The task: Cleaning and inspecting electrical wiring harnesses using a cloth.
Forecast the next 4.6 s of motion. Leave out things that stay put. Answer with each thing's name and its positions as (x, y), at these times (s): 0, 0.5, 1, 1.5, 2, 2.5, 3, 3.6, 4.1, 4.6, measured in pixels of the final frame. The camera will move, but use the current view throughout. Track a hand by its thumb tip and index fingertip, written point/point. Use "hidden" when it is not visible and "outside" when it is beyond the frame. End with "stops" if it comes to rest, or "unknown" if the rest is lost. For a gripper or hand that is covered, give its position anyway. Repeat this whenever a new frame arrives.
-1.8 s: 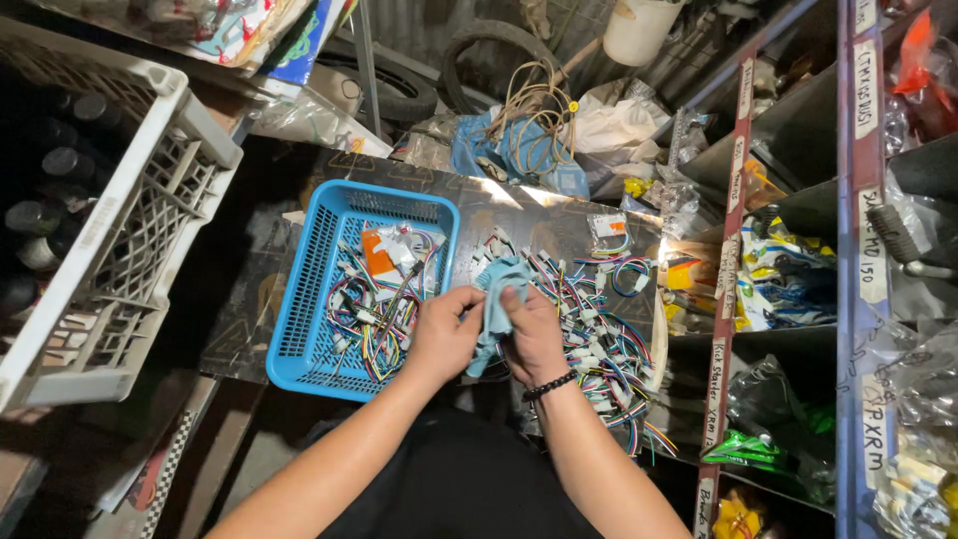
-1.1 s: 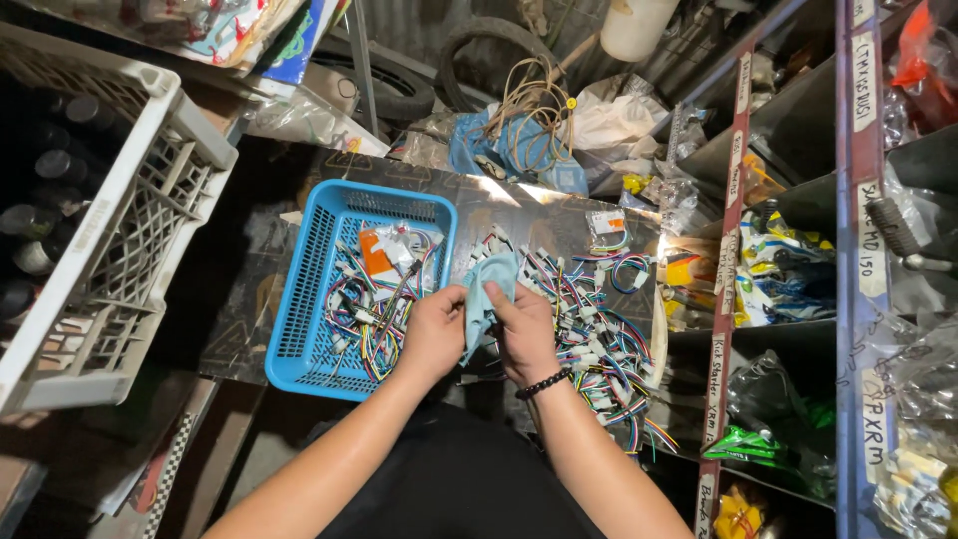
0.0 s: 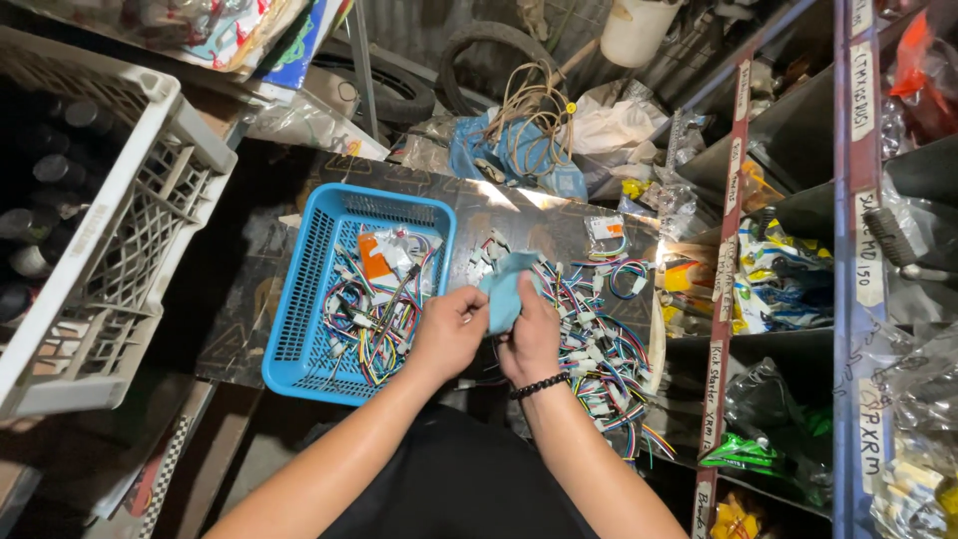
multicolored wire harness with white connectors: (482, 308) (466, 302) (475, 316) (473, 314) (468, 307) (476, 305) (483, 319) (461, 301) (459, 294) (486, 298)
left hand: (487, 312)/(492, 313) (474, 312)/(480, 315) (483, 318)/(487, 316) (475, 321)/(479, 318) (468, 309)/(474, 310) (475, 308)/(478, 302) (493, 321)/(496, 313) (464, 303)/(469, 301) (461, 301)/(466, 294) (468, 322)/(472, 319)
right hand: (527, 270)/(519, 301) (491, 280)/(494, 303) (511, 278)/(505, 310) (509, 276)/(497, 307) (527, 277)/(516, 307) (523, 268)/(515, 300) (528, 271)/(524, 296) (524, 273)/(522, 292) (515, 277)/(520, 296) (507, 273)/(508, 285)

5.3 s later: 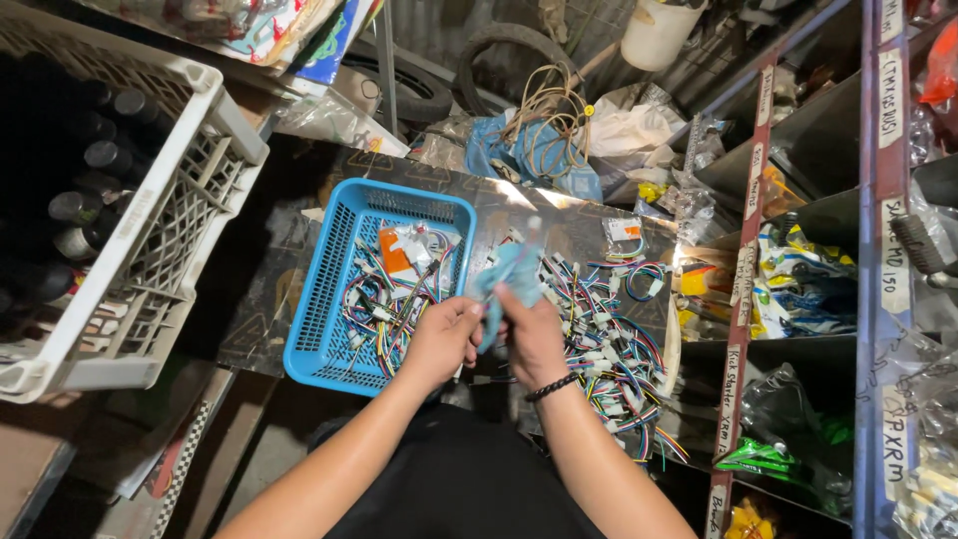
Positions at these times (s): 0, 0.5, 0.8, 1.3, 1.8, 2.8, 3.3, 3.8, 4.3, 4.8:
light blue cloth: (507, 283) (488, 299) (470, 282) (442, 294) (424, 299) (459, 300) (534, 289) (572, 278) stops
multicolored wire harness with white connectors: (497, 287) (473, 279) (471, 285) (445, 286) (430, 286) (426, 275) stops
left hand: (473, 308)/(484, 319) (456, 310)/(461, 315) (452, 321)/(452, 323) (433, 324)/(436, 322) (415, 323)/(415, 320) (446, 308)/(439, 294) (525, 288)/(519, 278) (568, 285)/(557, 272) stops
right hand: (500, 286)/(504, 298) (532, 275)/(483, 285) (472, 276)/(469, 297) (437, 294)/(438, 303) (418, 298)/(421, 316) (462, 294)/(458, 295) (536, 285)/(531, 288) (568, 282)/(565, 284) (578, 284)/(575, 274) (577, 283)/(572, 272)

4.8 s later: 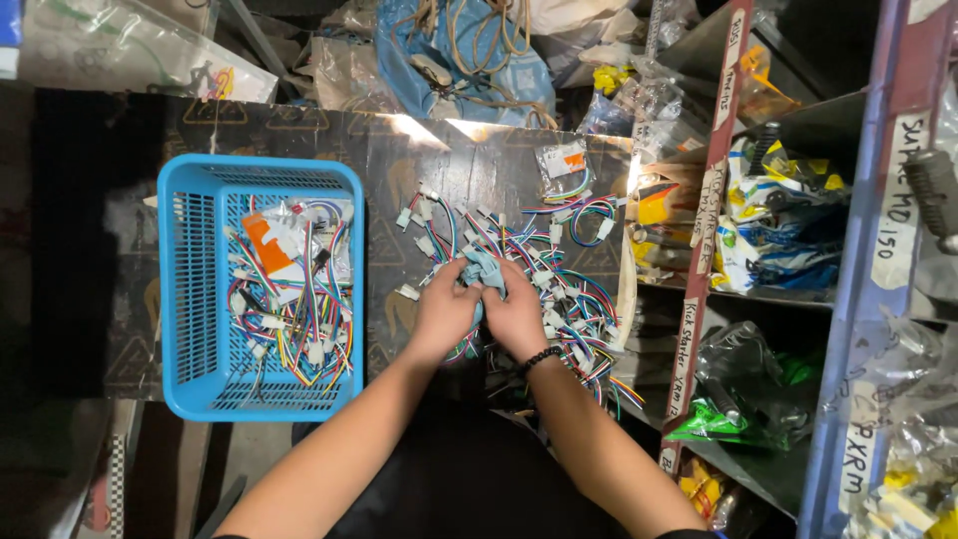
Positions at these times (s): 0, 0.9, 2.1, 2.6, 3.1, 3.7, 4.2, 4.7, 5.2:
light blue cloth: (482, 273) (374, 372) (356, 398) (408, 369) (334, 417) (334, 419) (336, 427) (361, 398) (356, 399)
multicolored wire harness with white connectors: (474, 304) (362, 375) (328, 398) (325, 384) (326, 401) (314, 410) (309, 417) (332, 401) (336, 413)
left hand: (478, 287)/(469, 266) (348, 377)/(357, 342) (338, 400)/(344, 379) (334, 389)/(328, 357) (340, 388)/(347, 373) (334, 397)/(342, 384) (326, 414)/(339, 390) (325, 391)/(346, 404) (344, 407)/(351, 426)
right hand: (484, 286)/(480, 267) (371, 392)/(361, 375) (351, 377)/(354, 371) (400, 347)/(409, 337) (329, 396)/(322, 392) (338, 386)/(332, 388) (348, 384)/(335, 396) (402, 366)/(370, 375) (370, 370)/(355, 384)

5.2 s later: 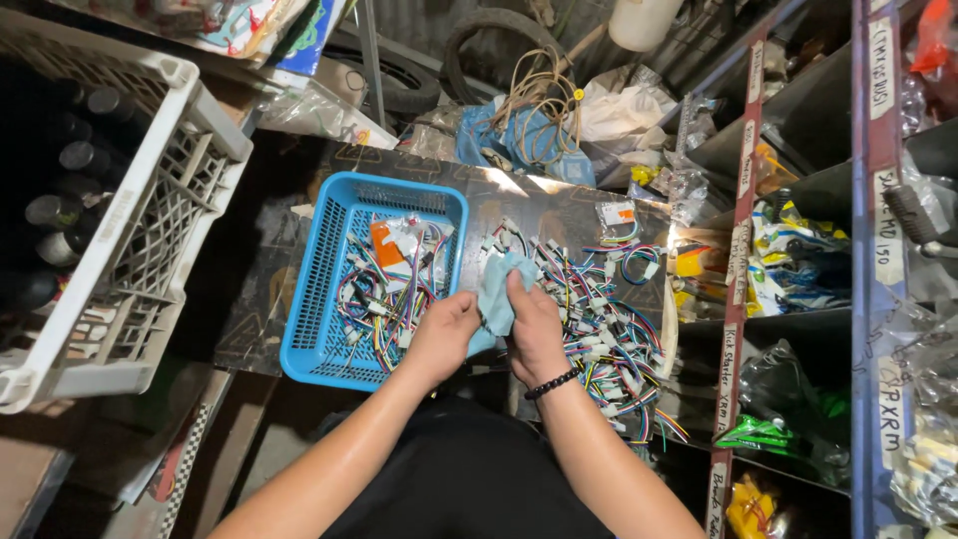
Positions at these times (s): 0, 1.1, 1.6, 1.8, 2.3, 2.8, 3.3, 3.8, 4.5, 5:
light blue cloth: (500, 296) (496, 316) (491, 325) (499, 318) (502, 317) (503, 311) (494, 316) (496, 318) (499, 316) (503, 315)
right hand: (517, 271)/(500, 287) (507, 292)/(497, 290) (507, 298)/(499, 290) (506, 295)/(501, 289) (511, 286)/(506, 284) (512, 288)/(507, 287) (501, 295)/(498, 295) stops

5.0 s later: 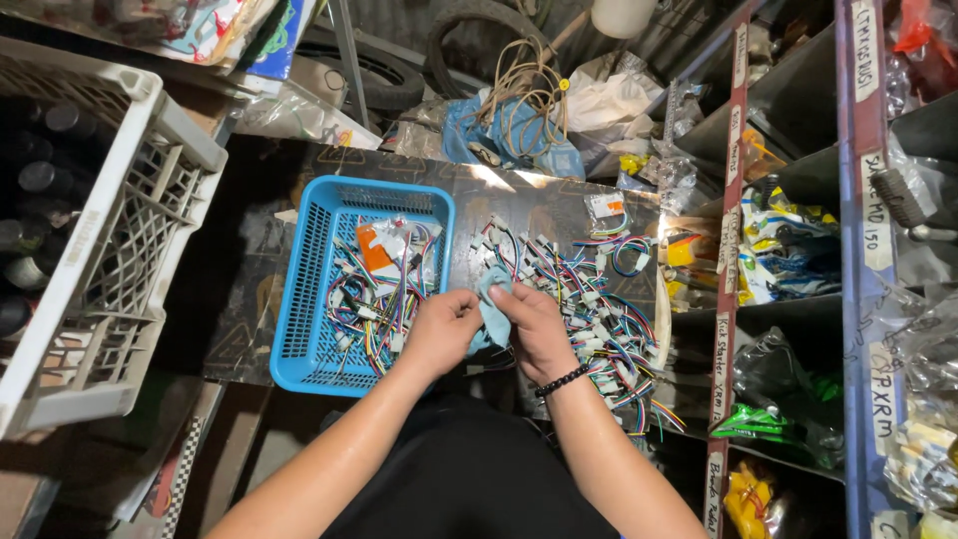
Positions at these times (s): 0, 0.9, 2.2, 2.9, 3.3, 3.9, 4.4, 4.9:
light blue cloth: (493, 310) (496, 303) (511, 302) (507, 298) (506, 292) (504, 281) (479, 303) (481, 309)
multicolored wire harness with white connectors: (479, 304) (481, 307) (493, 310) (488, 312) (484, 302) (480, 277) (468, 271) (470, 283)
left hand: (478, 312)/(482, 322) (482, 315)/(486, 323) (496, 313)/(498, 318) (486, 318)/(490, 315) (480, 310)/(486, 309) (473, 291)/(480, 284) (453, 274)/(463, 266) (464, 283)/(474, 275)
right hand: (494, 291)/(489, 292) (506, 279)/(496, 283) (528, 279)/(520, 299) (519, 276)/(511, 286) (519, 277)/(512, 293) (506, 292)/(508, 286) (477, 309)/(486, 296) (482, 306)/(485, 293)

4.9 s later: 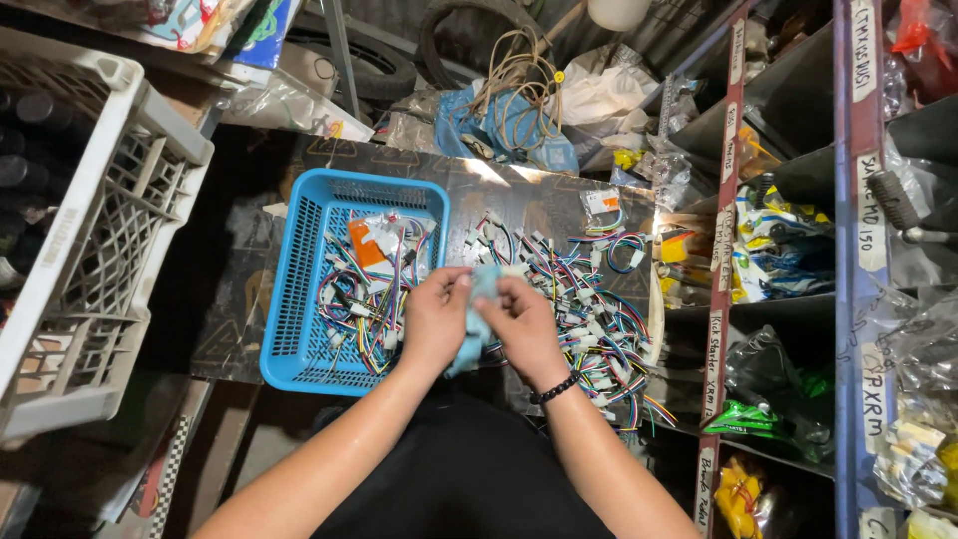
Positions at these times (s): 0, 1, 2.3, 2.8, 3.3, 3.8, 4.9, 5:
light blue cloth: (479, 307) (483, 331) (508, 312) (507, 311) (501, 313) (500, 310) (519, 305) (516, 308)
multicolored wire harness with white connectors: (469, 281) (465, 270) (500, 300) (501, 297) (499, 298) (500, 292) (511, 297) (510, 297)
left hand: (462, 281)/(472, 273) (460, 288)/(473, 261) (490, 318)/(498, 310) (487, 319)/(492, 313) (478, 317)/(485, 318) (478, 314)/(483, 316) (495, 321)/(499, 330) (493, 322)/(497, 331)
right hand: (480, 305)/(483, 291) (478, 326)/(474, 311) (524, 279)/(521, 288) (525, 277)/(520, 283) (517, 281)/(515, 288) (515, 277)/(513, 277) (536, 277)/(532, 278) (532, 282)/(526, 283)

